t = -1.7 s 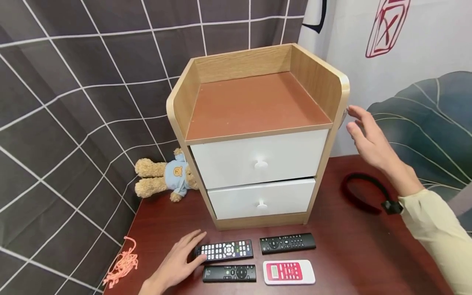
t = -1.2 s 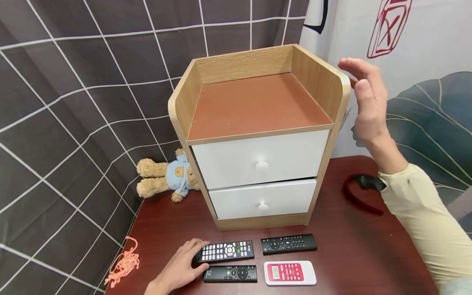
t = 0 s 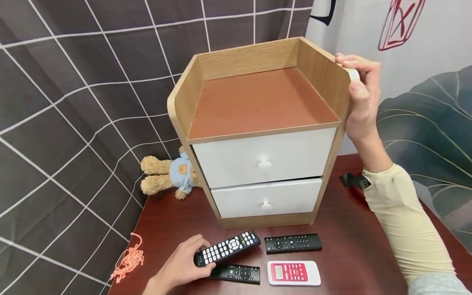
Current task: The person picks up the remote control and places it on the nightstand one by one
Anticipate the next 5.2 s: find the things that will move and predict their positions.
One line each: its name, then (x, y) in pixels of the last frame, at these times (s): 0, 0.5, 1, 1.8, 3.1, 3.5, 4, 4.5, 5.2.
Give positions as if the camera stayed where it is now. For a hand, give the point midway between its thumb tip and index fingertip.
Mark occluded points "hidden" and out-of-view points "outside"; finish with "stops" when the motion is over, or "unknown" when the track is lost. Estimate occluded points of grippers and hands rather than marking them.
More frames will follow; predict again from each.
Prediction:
black remote with white buttons: (227, 248) (230, 229) (223, 151) (221, 102) (212, 109) stops
left hand: (215, 260) (209, 244) (201, 173) (215, 116) (278, 228) (279, 246) (281, 248) (283, 252) (281, 260)

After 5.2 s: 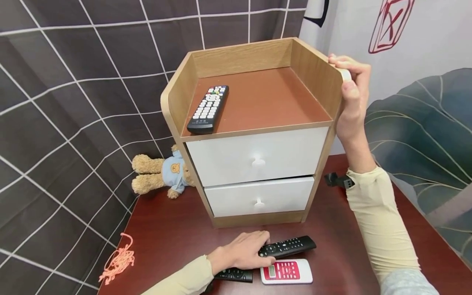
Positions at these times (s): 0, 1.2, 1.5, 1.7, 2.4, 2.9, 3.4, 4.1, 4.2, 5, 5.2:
long black remote: (288, 247) (263, 175) (260, 126) (248, 106) (255, 99) (243, 110) stops
left hand: (273, 256) (243, 197) (244, 152) (239, 128) (263, 108) (265, 144) (264, 197) (263, 236) (266, 242) (282, 275) (284, 277)

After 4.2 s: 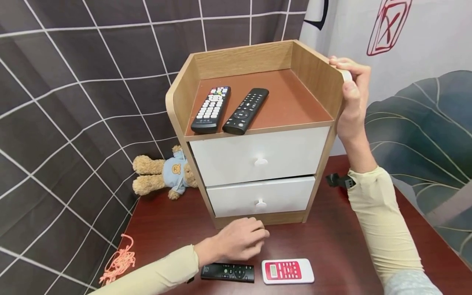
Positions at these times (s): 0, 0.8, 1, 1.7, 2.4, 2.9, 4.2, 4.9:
white and red remote: (288, 271) (289, 270) (289, 268) (290, 265) (288, 238) (294, 213) (283, 102) (279, 105)
left hand: (268, 242) (284, 275) (286, 276) (290, 276) (285, 250) (290, 228) (287, 103) (272, 155)

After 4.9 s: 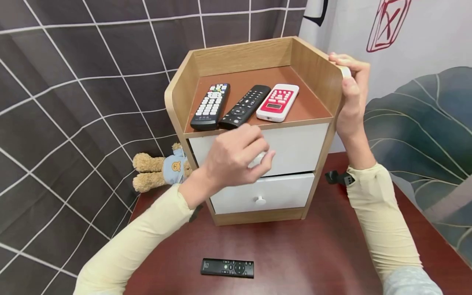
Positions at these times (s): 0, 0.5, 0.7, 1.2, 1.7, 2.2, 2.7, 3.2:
short slim black remote: (227, 267) (227, 267) (227, 267) (227, 267) (229, 268) (245, 263) (258, 206) (311, 107)
left hand: (272, 152) (271, 215) (263, 236) (231, 269) (218, 269) (230, 273) (244, 220) (281, 141)

